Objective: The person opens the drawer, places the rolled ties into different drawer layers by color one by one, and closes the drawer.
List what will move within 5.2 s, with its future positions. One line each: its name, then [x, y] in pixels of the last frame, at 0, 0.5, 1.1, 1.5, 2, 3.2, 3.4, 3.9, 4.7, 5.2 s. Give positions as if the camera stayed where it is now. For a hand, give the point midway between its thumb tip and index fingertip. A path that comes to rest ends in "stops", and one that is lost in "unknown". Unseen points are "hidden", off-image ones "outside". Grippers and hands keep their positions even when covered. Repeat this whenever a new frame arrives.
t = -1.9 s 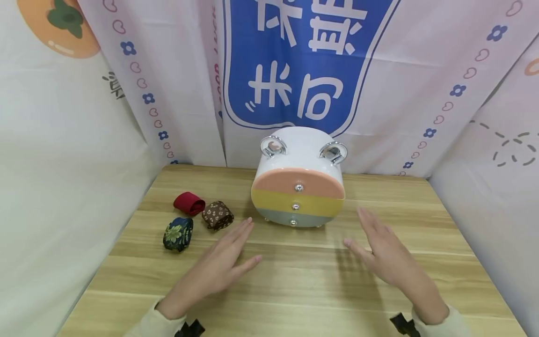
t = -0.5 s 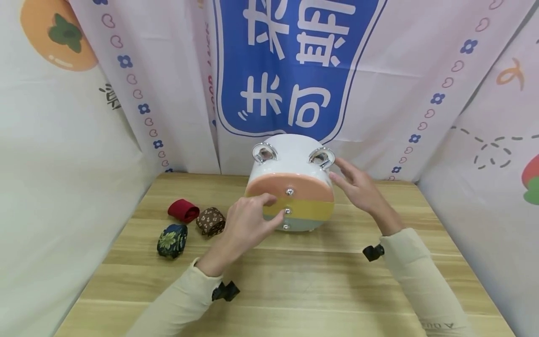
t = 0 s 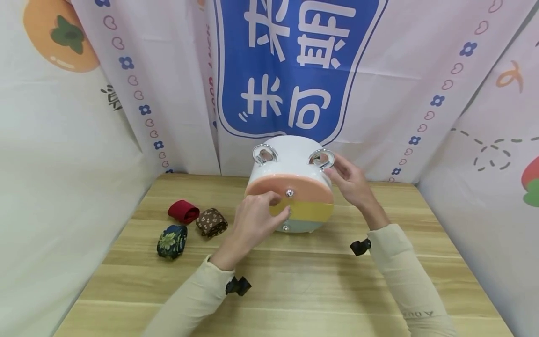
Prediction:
peach drawer with silver knob: [291, 188] [291, 188] [291, 188] [291, 189] [291, 190] [291, 192] [291, 193] [290, 198] [289, 202] [289, 204]
left hand: [278, 204] [282, 202] [283, 200] [284, 200] [282, 200] [283, 205] [282, 208] [282, 213] [281, 221] [281, 224]

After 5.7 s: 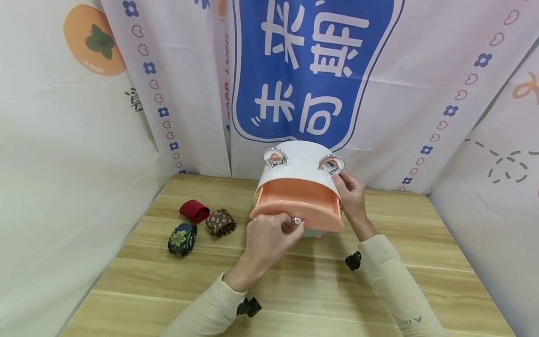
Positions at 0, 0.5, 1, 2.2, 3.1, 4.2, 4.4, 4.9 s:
left hand: [290, 226] [289, 228] [284, 233] [213, 237] [172, 207] [183, 211] stops

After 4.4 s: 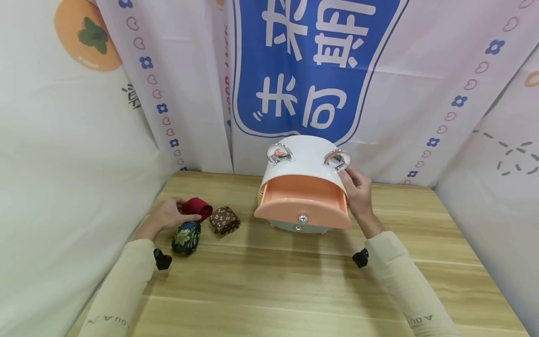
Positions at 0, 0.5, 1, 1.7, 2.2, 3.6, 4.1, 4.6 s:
rolled red tie: [197, 209] [194, 207] [191, 208] [188, 205] [193, 201] [227, 190] [241, 182] [259, 180]
left hand: [186, 210] [183, 208] [181, 207] [177, 202] [181, 200] [213, 192] [227, 184] [245, 180]

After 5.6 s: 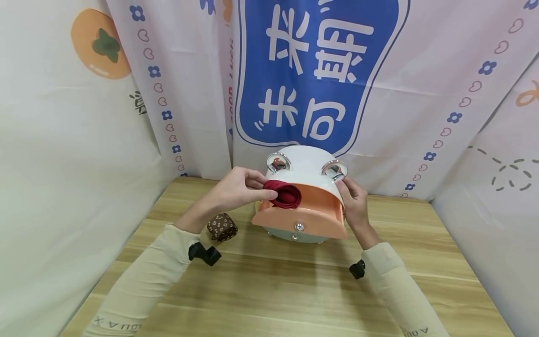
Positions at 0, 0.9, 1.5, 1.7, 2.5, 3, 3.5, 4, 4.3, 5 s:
rolled red tie: [282, 194] [295, 198] [300, 200] stops
left hand: [268, 192] [280, 197] [286, 200] [287, 199] [268, 210] [282, 236] [293, 241] [294, 236] [295, 233] [295, 227]

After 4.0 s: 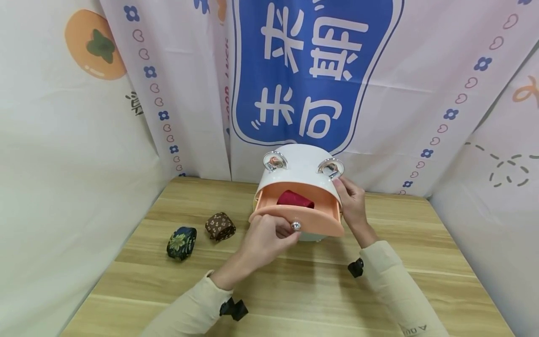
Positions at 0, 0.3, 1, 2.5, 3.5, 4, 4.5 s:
peach drawer with silver knob: [298, 213] [298, 211] [298, 208] [300, 196] stops
left hand: [291, 234] [291, 232] [291, 225] [293, 210] [290, 211] [287, 220] [286, 227]

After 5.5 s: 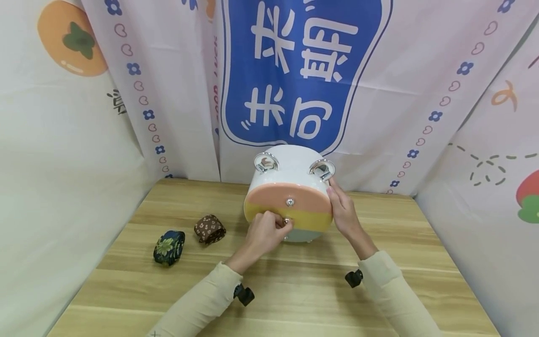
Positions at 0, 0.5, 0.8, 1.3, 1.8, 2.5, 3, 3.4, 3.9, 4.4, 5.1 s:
yellow drawer with silver knob: [296, 220] [294, 221] [294, 222] [291, 224] [289, 227] [288, 232] [288, 236] stops
left hand: [281, 228] [280, 232] [281, 233] [279, 237] [279, 244] [280, 254] [279, 260] [281, 264] [280, 266] [257, 272] [212, 267]

